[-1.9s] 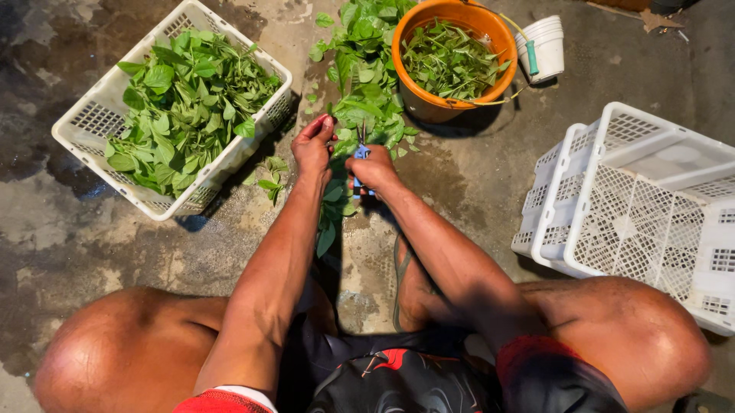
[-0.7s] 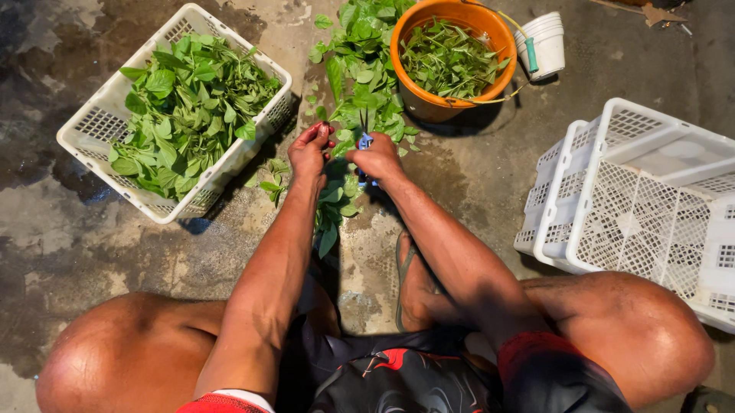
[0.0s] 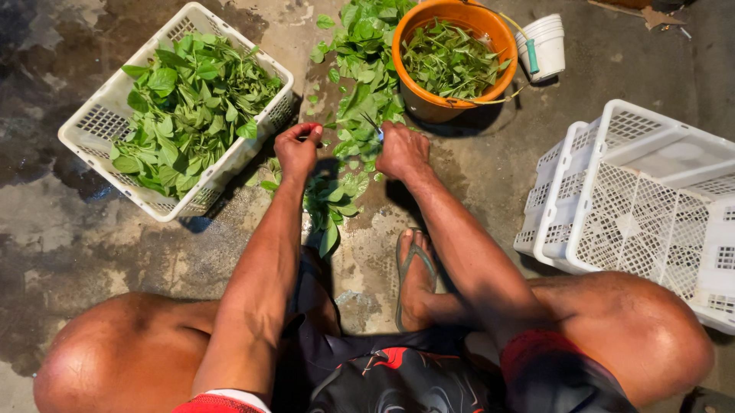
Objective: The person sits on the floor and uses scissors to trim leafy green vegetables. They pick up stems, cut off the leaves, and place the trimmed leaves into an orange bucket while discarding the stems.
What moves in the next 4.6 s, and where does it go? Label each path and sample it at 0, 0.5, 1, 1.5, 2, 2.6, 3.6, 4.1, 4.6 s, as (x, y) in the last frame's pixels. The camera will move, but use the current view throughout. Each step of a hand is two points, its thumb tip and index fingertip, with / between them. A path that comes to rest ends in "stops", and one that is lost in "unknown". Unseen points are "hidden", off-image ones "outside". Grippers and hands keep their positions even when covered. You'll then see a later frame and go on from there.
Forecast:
blue-handled scissors: (380, 134) (383, 139) (379, 146) (384, 144) (383, 137) (461, 77) (393, 134) (387, 140) (360, 136)
leafy green sprig: (338, 124) (345, 131) (349, 145) (355, 149) (354, 152) (440, 56) hidden hidden hidden
leafy green sprig: hidden hidden hidden hidden hidden (323, 192) (329, 178) (321, 125) (324, 103)
left hand: (319, 128)/(318, 126) (323, 134)/(324, 133) (328, 144)/(332, 146) (334, 151)/(335, 154) (332, 154)/(334, 156) (296, 203)/(299, 195) (296, 170)/(293, 172) (302, 144)/(303, 142) (317, 130)/(317, 126)
right hand: (389, 157)/(389, 134) (393, 160)/(385, 138) (392, 163)/(379, 148) (374, 158)/(372, 148) (365, 150)/(367, 148) (438, 67)/(446, 75) (377, 142)/(382, 137) (374, 152)/(377, 142) (349, 154)/(353, 138)

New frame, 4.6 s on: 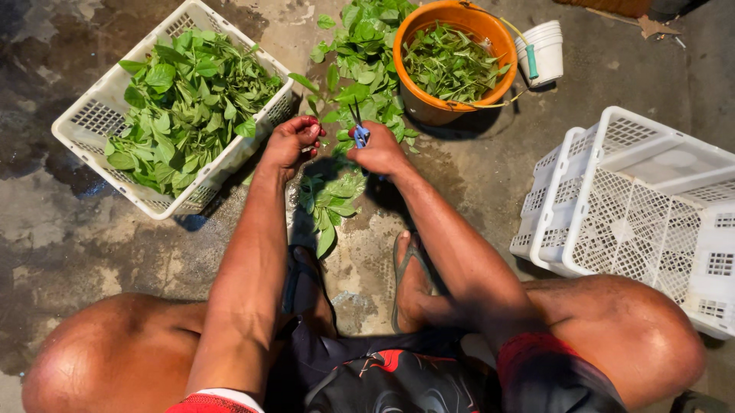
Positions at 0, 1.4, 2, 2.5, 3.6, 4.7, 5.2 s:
blue-handled scissors: (361, 135) (371, 128) (374, 138) (383, 120) (381, 153) (376, 124) (367, 141)
leafy green sprig: (325, 101) (341, 130) (348, 144) (353, 143) hidden hidden hidden
leafy green sprig: hidden hidden hidden hidden (356, 155) (343, 132) (339, 131)
left hand: (317, 128)/(317, 124) (316, 145)/(317, 146) (321, 155)/(326, 154) (330, 148)/(332, 149) (346, 152)/(342, 147) (316, 129)/(317, 124) (314, 127)/(314, 121)
right hand: (350, 154)/(353, 137) (386, 138)/(376, 130) (378, 158)/(367, 133) (361, 130)/(359, 115) (377, 162)/(378, 155) (362, 141)/(358, 124) (363, 159)/(362, 142)

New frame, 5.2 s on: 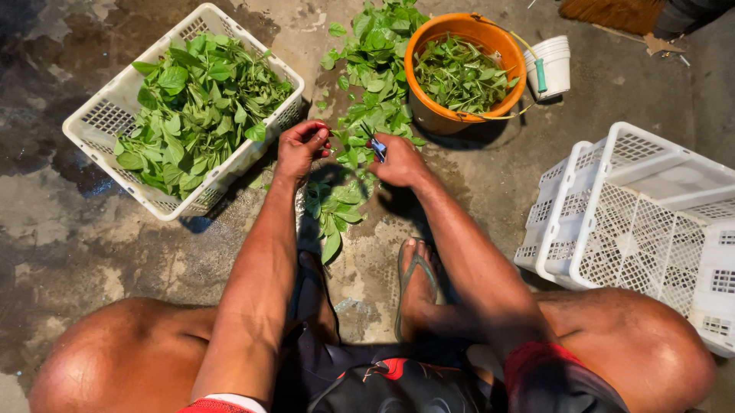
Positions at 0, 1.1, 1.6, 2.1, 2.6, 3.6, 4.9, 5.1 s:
blue-handled scissors: (378, 148) (384, 146) (374, 144) (376, 144) (386, 137) (423, 125) (358, 156) (362, 151)
leafy green sprig: hidden hidden hidden hidden hidden (323, 193) (337, 130) (342, 136)
left hand: (325, 132)/(325, 126) (326, 133)/(330, 134) (329, 140)/(336, 136) (334, 142)/(339, 144) (340, 146)/(344, 149) (309, 208)/(298, 203) (333, 142)/(335, 138) (339, 146)/(342, 138)
right hand: (374, 166)/(372, 149) (380, 167)/(382, 149) (365, 164)/(366, 142) (377, 160)/(374, 142) (367, 147)/(368, 147) (405, 121)/(409, 117) (347, 174)/(347, 158) (349, 167)/(351, 153)

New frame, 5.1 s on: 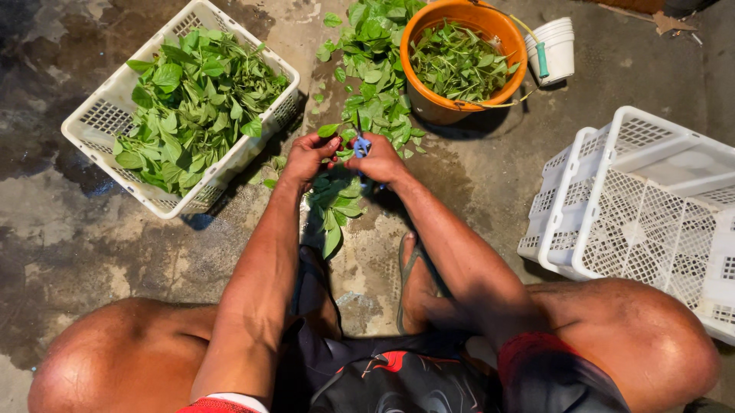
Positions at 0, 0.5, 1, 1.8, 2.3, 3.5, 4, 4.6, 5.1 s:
blue-handled scissors: (361, 147) (375, 150) (375, 149) (388, 137) (417, 108) (369, 153) (363, 144) (377, 140) (382, 141)
leafy green sprig: (340, 132) (352, 141) (366, 141) (366, 141) (397, 107) hidden hidden hidden hidden
leafy green sprig: hidden hidden hidden hidden hidden (333, 144) (339, 129) (346, 126) (354, 143)
left hand: (337, 142)/(340, 134) (332, 130)/(330, 136) (355, 140)/(348, 145) (354, 143)/(350, 141) (318, 168)/(316, 166) (312, 148)/(315, 147) (329, 140)/(332, 140) (329, 137)/(330, 139) (332, 149)/(335, 147)
right hand: (348, 164)/(350, 149) (380, 164)/(385, 140) (375, 162)/(386, 139) (370, 140)/(377, 122) (397, 105)/(399, 105) (361, 168)/(365, 152) (351, 159)/(360, 138) (382, 155)/(382, 135) (384, 161)/(379, 140)

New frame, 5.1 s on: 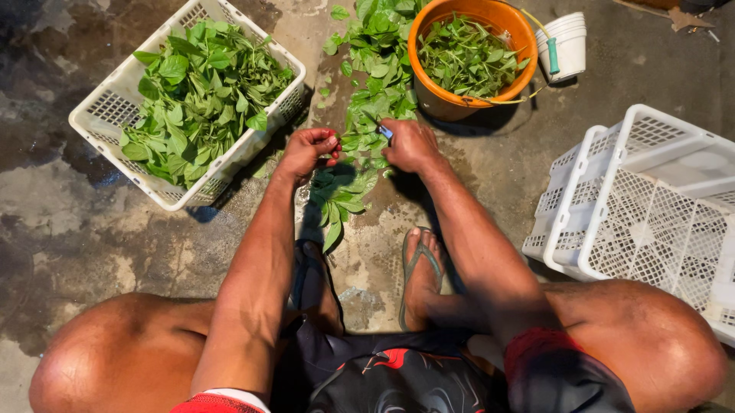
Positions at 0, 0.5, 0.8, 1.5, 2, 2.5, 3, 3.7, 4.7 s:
blue-handled scissors: (385, 132) (386, 126) (392, 116) (449, 98) (409, 118) (390, 121) (387, 119) (386, 117) (359, 131)
leafy green sprig: (357, 134) (357, 140) (372, 124) (450, 66) hidden hidden hidden hidden hidden
broad-leaved green sprig: hidden hidden hidden (329, 183) (344, 164) (335, 118) (355, 105) (358, 105) (348, 107)
left hand: (335, 140)/(338, 138) (337, 141)/(339, 143) (334, 143)/(338, 141) (306, 189)/(304, 185) (316, 164)/(319, 160) (327, 133)/(331, 135) (345, 130)/(348, 128) (342, 125)/(341, 113) (328, 117)/(325, 112)
right hand: (387, 153)/(382, 131) (369, 141)/(368, 126) (372, 125)/(375, 124) (447, 74)/(443, 87) (394, 121)/(394, 118) (372, 127)/(370, 117) (371, 115)/(369, 117) (365, 112)/(366, 108) (342, 153)/(355, 130)

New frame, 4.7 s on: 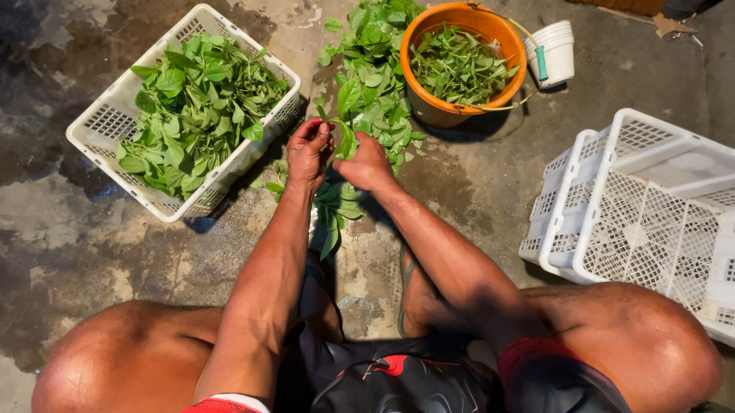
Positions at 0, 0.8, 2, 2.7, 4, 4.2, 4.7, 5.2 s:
blue-handled scissors: (355, 140) (371, 130) (379, 134) (411, 103) (375, 134) (365, 142) (361, 140) (377, 131)
broad-leaved green sprig: (343, 117) (329, 135) (350, 141) (387, 105) hidden hidden hidden hidden
broad-leaved green sprig: hidden hidden hidden hidden (331, 107) (320, 97) (339, 107) (339, 126)
left hand: (324, 127)/(321, 122) (323, 130)/(323, 123) (325, 145)/(329, 148) (328, 172)/(328, 171) (311, 138)/(314, 136) (308, 135)/(312, 134) (323, 140)/(325, 139) (322, 145)/(325, 144)
right hand: (338, 161)/(351, 139) (379, 154)/(375, 140) (380, 152)/(373, 140) (393, 109)/(393, 107) (374, 151)/(372, 131) (359, 162)/(361, 145) (352, 158)/(355, 146) (372, 159)/(375, 135)

